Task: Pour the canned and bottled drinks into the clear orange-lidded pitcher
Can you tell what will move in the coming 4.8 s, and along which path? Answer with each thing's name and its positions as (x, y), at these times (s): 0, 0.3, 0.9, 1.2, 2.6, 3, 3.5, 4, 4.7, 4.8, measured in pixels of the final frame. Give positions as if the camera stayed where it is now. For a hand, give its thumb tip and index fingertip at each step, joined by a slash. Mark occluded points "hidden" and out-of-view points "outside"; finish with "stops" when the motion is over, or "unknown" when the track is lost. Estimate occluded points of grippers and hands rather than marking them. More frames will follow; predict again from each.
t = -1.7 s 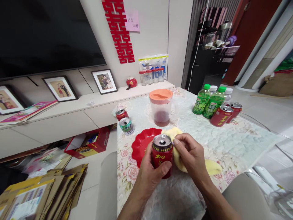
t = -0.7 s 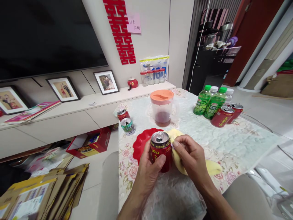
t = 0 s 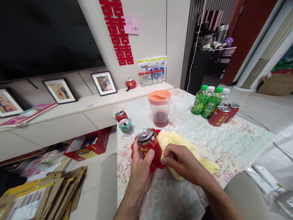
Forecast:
red drink can: (149, 147) (160, 152) (150, 146) (156, 151) (154, 148) (152, 148) (158, 150) (151, 148) stops
yellow cloth: (183, 149) (179, 154) (184, 148) (177, 155) (182, 149) (182, 149) (179, 156) (182, 148) stops
left hand: (153, 147)/(144, 133) (167, 157)/(156, 139) (156, 151)/(148, 135) (166, 159)/(155, 140) (156, 151)/(151, 136) (160, 154)/(152, 139) (162, 156)/(157, 138) (158, 155)/(149, 136) (156, 152)/(149, 135) (157, 153)/(149, 136)
right hand: (164, 160)/(167, 163) (172, 145)/(173, 149) (164, 158)/(167, 163) (167, 148)/(171, 153) (165, 155)/(168, 160) (163, 158)/(167, 162) (166, 151)/(172, 155) (162, 161)/(168, 164) (163, 160)/(169, 163) (165, 162)/(169, 164)

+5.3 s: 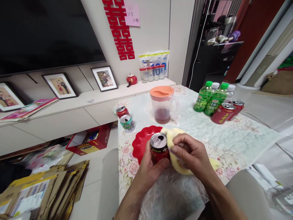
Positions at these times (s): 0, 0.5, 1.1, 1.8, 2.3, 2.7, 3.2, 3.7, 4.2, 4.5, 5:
red drink can: (160, 150) (152, 143) (161, 150) (157, 147) (156, 145) (155, 145) (156, 143) (156, 144) (156, 143) (154, 143) (160, 145)
yellow cloth: (179, 154) (184, 145) (180, 153) (180, 153) (183, 146) (184, 146) (183, 145) (181, 149) (183, 146) (185, 145) (179, 153)
left hand: (169, 157)/(161, 137) (160, 151)/(151, 133) (166, 156)/(162, 136) (165, 154)/(158, 135) (154, 144)/(153, 131) (157, 150)/(151, 132) (155, 146)/(153, 131) (160, 150)/(154, 133) (156, 145)/(154, 132) (157, 147)/(151, 132) (159, 148)/(159, 133)
right hand: (169, 147)/(173, 148) (167, 158)/(171, 161) (170, 147)/(174, 149) (167, 151)/(172, 154) (167, 154)/(172, 159) (165, 158)/(170, 161) (166, 154)/(171, 159) (165, 153)/(171, 157) (167, 154)/(171, 159) (167, 160)/(170, 163) (167, 149)/(172, 154)

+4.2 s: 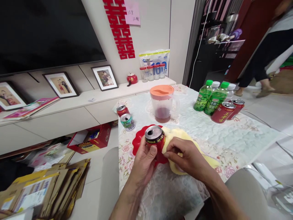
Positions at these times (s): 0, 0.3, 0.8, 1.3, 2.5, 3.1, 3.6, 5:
red drink can: (155, 141) (153, 142) (159, 144) (156, 133) (164, 134) (157, 133) (164, 136) (158, 134)
yellow cloth: (182, 145) (184, 143) (178, 151) (182, 146) (180, 152) (183, 145) (179, 152) (182, 145)
left hand: (155, 143)/(154, 130) (157, 145)/(151, 130) (159, 146)/(158, 132) (160, 135)/(156, 127) (170, 140)/(163, 126) (160, 134)/(157, 127) (166, 139)/(164, 125) (160, 136)/(158, 127)
right hand: (166, 153)/(171, 157) (167, 158)/(170, 161) (167, 148)/(171, 152) (165, 147)/(168, 151) (174, 136)/(176, 137) (168, 148)/(170, 151) (172, 137)/(173, 138) (169, 148)/(170, 152)

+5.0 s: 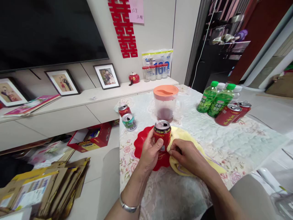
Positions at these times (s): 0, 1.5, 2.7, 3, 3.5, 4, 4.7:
yellow cloth: (186, 148) (186, 157) (186, 161) (184, 160) (184, 160) (187, 161) (186, 153)
left hand: (164, 138)/(161, 128) (160, 140)/(155, 125) (160, 141)/(154, 125) (160, 140)/(154, 125) (160, 140)/(154, 126) (158, 140)/(153, 126) (162, 140)/(155, 127)
right hand: (172, 151)/(174, 155) (171, 137)/(170, 141) (171, 138)/(168, 130) (174, 135)/(169, 129) (172, 136)/(168, 129) (169, 143)/(168, 131) (185, 133)/(183, 127)

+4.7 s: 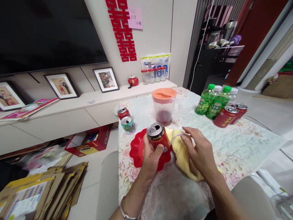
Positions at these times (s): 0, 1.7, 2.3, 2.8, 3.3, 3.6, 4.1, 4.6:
red drink can: (159, 138) (253, 121) (249, 119) (237, 119) stops
yellow cloth: (185, 156) hidden hidden (190, 154) (186, 150) (189, 147) (196, 140) (199, 141)
green and white drink can: (129, 125) (129, 125) (129, 125) (129, 125) (129, 125) (128, 125) (130, 126) (144, 124)
right hand: (184, 136)/(182, 130) (244, 121)/(270, 117) (241, 121)/(260, 116) (236, 128)/(236, 127) (188, 146)/(186, 147) (196, 138)/(197, 140) (208, 129)/(209, 130) (211, 130)/(211, 131)

